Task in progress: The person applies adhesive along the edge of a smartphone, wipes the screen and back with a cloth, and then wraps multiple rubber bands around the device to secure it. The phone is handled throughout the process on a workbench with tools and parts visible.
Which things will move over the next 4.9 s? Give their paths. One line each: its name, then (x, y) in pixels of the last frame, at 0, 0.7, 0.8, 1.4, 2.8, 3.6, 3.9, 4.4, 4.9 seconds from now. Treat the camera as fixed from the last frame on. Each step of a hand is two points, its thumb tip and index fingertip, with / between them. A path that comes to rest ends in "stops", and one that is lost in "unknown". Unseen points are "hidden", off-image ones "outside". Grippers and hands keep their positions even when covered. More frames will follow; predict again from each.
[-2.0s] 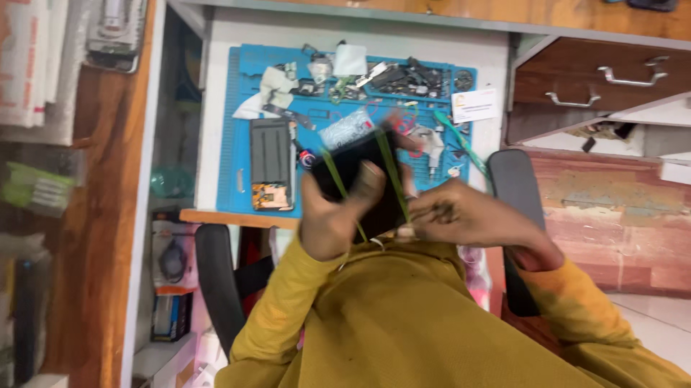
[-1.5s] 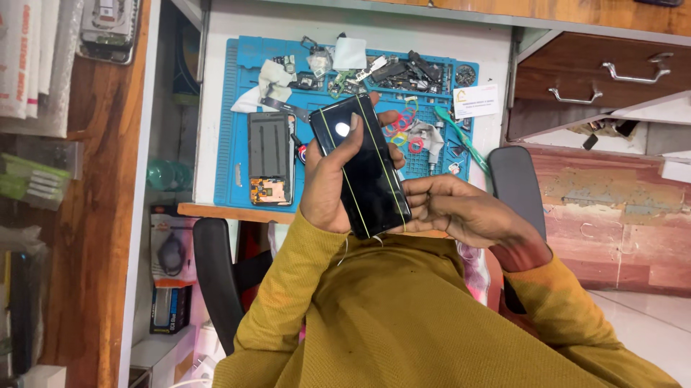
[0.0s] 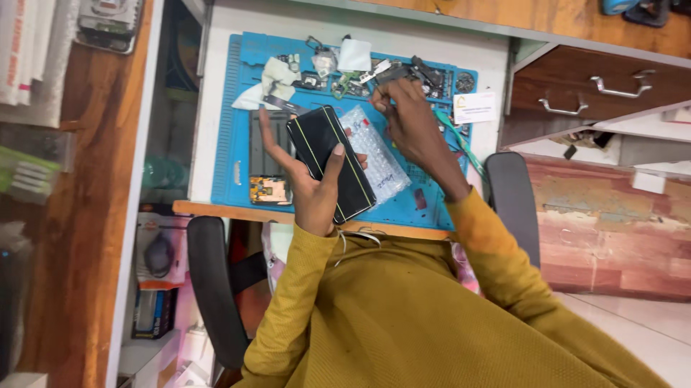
black smartphone: (331, 164) (312, 136) (340, 149) (422, 189) (374, 148) (368, 150) (368, 149) (368, 151) (363, 152)
pink rubber band: hidden (447, 176) (425, 200) (444, 182) (377, 148) (371, 150) (371, 149) (370, 151) (366, 151)
left hand: (342, 148)/(290, 112) (350, 136)/(337, 122) (364, 146)/(340, 107) (422, 208)/(433, 170) (352, 109)/(374, 93) (345, 113)/(364, 98) (347, 114)/(364, 99) (346, 113)/(358, 83) (337, 116)/(344, 130)
right hand: (383, 108)/(383, 106) (521, 178)/(486, 205) (532, 183)/(496, 190) (431, 236)/(405, 134) (422, 202)/(404, 160) (403, 217)/(408, 167) (401, 216)/(405, 164) (402, 215)/(406, 166) (393, 213)/(401, 164)

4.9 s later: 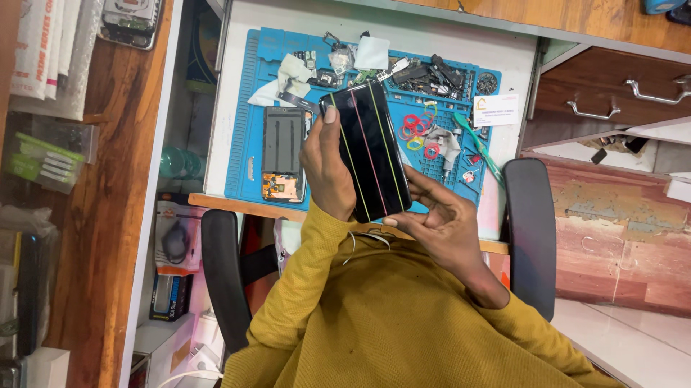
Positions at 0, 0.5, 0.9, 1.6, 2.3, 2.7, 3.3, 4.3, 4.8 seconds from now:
black smartphone: (365, 151) (337, 173) (348, 177) (372, 150) (349, 150) (340, 159) (333, 168) (367, 228) (419, 214)
pink rubber band: (368, 151) (337, 173) (349, 177) hidden hidden hidden hidden hidden hidden
pink rubber band: hidden hidden (409, 124) (419, 124) (386, 138) (373, 149) (403, 175) (461, 233) (442, 223)
pink rubber band: hidden hidden hidden hidden (407, 165) (386, 169) stops
left hand: (339, 115)/(347, 128) (332, 153)/(304, 125) (356, 162)/(333, 121) (406, 144)/(405, 126) (379, 142)/(381, 138) (372, 151)/(372, 150) (364, 174)/(352, 166) (384, 233)/(392, 155) (418, 234)/(416, 167)
right hand: (394, 215)/(404, 165) (420, 167)/(419, 150) (417, 131)/(415, 118) (428, 139)/(428, 131) (417, 167)/(414, 158) (404, 161)/(401, 147) (455, 186)/(429, 192) (519, 265)/(476, 277) (510, 247)/(522, 126)

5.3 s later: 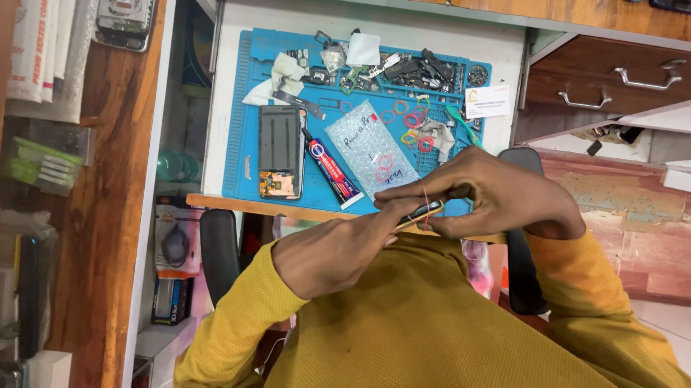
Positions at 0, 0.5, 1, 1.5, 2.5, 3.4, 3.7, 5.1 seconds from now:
black smartphone: (413, 213) (362, 208) (325, 191) (328, 194) (349, 158) (383, 246) (389, 246) (383, 233)
pink rubber band: hidden (363, 208) hidden hidden hidden hidden (391, 246) (386, 233)
pink rubber band: (426, 205) (377, 163) (326, 152) (324, 158) (342, 135) (410, 232) (418, 223) (410, 210)
pink rubber band: (382, 163) (382, 163) (382, 163) (390, 173) (387, 170) (422, 254) (422, 259) (401, 216)
left hand: (385, 241)/(411, 199) (374, 201)/(373, 151) (328, 179)/(318, 133) (347, 187)/(336, 153) (381, 173)/(376, 165) (398, 257)/(415, 175) (395, 253)/(401, 177) (395, 234)/(384, 174)
right hand: (442, 225)/(399, 196) (440, 166)/(434, 125) (410, 144)/(406, 125) (395, 176)/(395, 170) (402, 178)/(393, 185) (432, 283)/(388, 218) (440, 286)/(403, 250) (440, 225)/(404, 201)

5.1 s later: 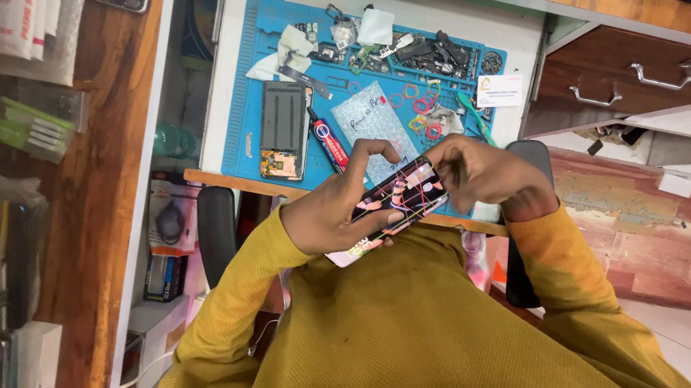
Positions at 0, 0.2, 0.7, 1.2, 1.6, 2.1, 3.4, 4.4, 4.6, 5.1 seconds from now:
black smartphone: (385, 211) (376, 189) (368, 179) (370, 183) (368, 186) (342, 179) (359, 152) (355, 141) (352, 141) (365, 152)
pink rubber band: (389, 211) (377, 189) (369, 179) (371, 183) (369, 186) (344, 179) (362, 148) (357, 141) (354, 141) (367, 152)
pink rubber band: (416, 190) (400, 155) (385, 141) (385, 146) (385, 149) (346, 145) (348, 108) (343, 107) (341, 108) (352, 113)
pink rubber band: (406, 194) (395, 164) (381, 152) (382, 156) (381, 158) (345, 155) (351, 120) (348, 119) (345, 119) (356, 125)
pink rubber band: hidden hidden hidden hidden hidden (433, 121) hidden (371, 217) (364, 215) (395, 137)
left hand: (399, 212)/(393, 150) (382, 187)/(377, 135) (351, 137)/(383, 128) (346, 144)/(397, 149) (345, 147)/(394, 162) (317, 147)/(356, 147) (316, 133)/(343, 94) (328, 133)/(322, 84) (331, 129)/(325, 84) (356, 132)/(349, 97)
right hand: (444, 207)/(408, 183) (488, 110)/(436, 109) (415, 168)/(417, 120) (419, 163)/(424, 123) (415, 169)/(422, 129) (434, 130)/(435, 112) (387, 171)/(392, 168) (372, 211)/(381, 201) (377, 202)/(372, 197) (405, 141)/(414, 136)

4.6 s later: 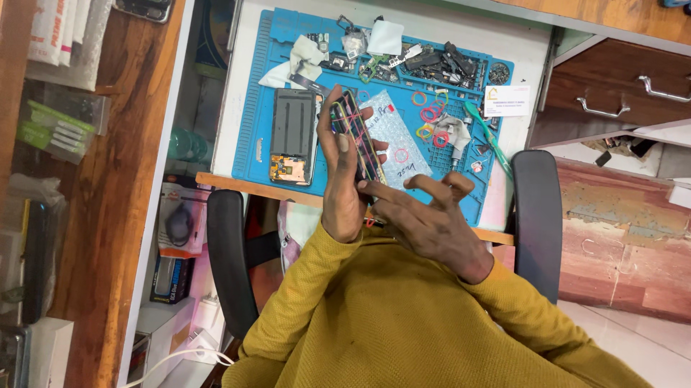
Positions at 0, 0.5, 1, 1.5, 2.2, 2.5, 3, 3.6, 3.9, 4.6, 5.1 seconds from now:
black smartphone: (358, 149) (372, 160) (329, 137) (358, 136) (397, 182) (405, 206) (420, 217) (438, 188) (425, 191) (389, 177) (339, 153)
pink rubber band: (361, 149) (374, 160) (325, 126) (361, 138) (390, 173) (402, 189) (422, 214) hidden hidden (390, 177) (362, 172)
pink rubber band: (349, 116) (359, 121) (308, 107) (336, 100) hidden hidden hidden hidden hidden hidden hidden
pink rubber band: (352, 127) (364, 133) (315, 118) (345, 116) hidden hidden hidden hidden hidden hidden hidden
pink rubber band: (370, 222) (401, 145) (380, 159) (395, 164) (416, 172) (431, 206) (449, 195) (478, 178) (465, 172) (405, 155) (370, 178)
left hand: (339, 137)/(333, 93) (363, 140)/(357, 106) (366, 141)/(359, 142) (340, 149)/(336, 89) (401, 220)/(464, 164) (401, 217)/(445, 169) (448, 236)/(424, 150) (431, 219)/(448, 140) (410, 221)/(451, 155) (413, 208)/(393, 125) (356, 172)/(339, 123)
right hand: (383, 209)/(378, 204) (412, 149)/(420, 144) (423, 192)/(419, 208) (456, 204)/(459, 121) (424, 198)/(414, 175) (441, 244)/(418, 183) (595, 238)/(545, 207) (441, 212)/(448, 108) (443, 209)/(423, 139) (451, 160)/(450, 112) (439, 155)/(442, 138)

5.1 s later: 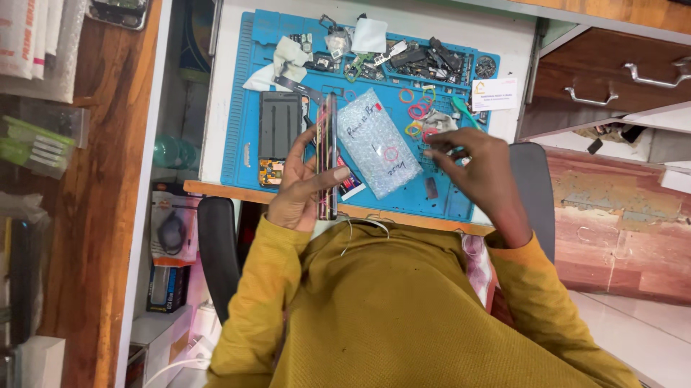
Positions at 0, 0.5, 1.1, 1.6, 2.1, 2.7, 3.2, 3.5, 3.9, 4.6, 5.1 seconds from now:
black smartphone: (326, 157) (330, 172) (351, 176) (355, 174) (362, 147) (350, 139) (346, 140) (345, 141) (315, 135) (383, 177) (380, 182)
pink rubber band: (349, 176) (330, 172) (344, 172) (355, 172) (363, 147) (350, 136) (344, 133) (345, 136) (315, 133) (391, 174) (380, 181)
pink rubber band: hidden (322, 134) (337, 137) (348, 139) (346, 108) (334, 104) (330, 105) (330, 108) (300, 109) (324, 164) (339, 197)
pink rubber band: hidden (325, 148) (339, 150) (350, 152) (352, 120) (339, 115) (335, 117) (336, 119) (306, 119) (331, 168) (347, 198)
pink rubber band: (358, 182) (334, 199) (350, 200) (362, 201) (385, 175) (373, 172) (364, 170) (351, 166) (333, 160) (414, 173) (418, 170)
red rubber band: (418, 111) (418, 111) (418, 111) (424, 105) (410, 134) (416, 141) (390, 143) (391, 146) (436, 154) (422, 177) (423, 174)
left hand: (343, 177)/(325, 126) (335, 169)/(339, 139) (370, 175)/(349, 142) (359, 171)/(367, 142) (394, 140)/(371, 108) (396, 145)/(389, 129) (388, 147)/(384, 140) (388, 151)/(382, 145) (363, 155)/(354, 146) (384, 189)/(424, 204) (363, 214)/(391, 152)
right hand: (427, 154)/(430, 137) (447, 135)/(448, 121) (428, 130)/(430, 124) (425, 106)/(429, 102) (410, 135)/(411, 133) (413, 139)/(418, 136) (433, 119)/(434, 112) (403, 148)/(401, 142) (480, 160)/(443, 159) (430, 192)/(395, 133) (416, 200)/(398, 162)

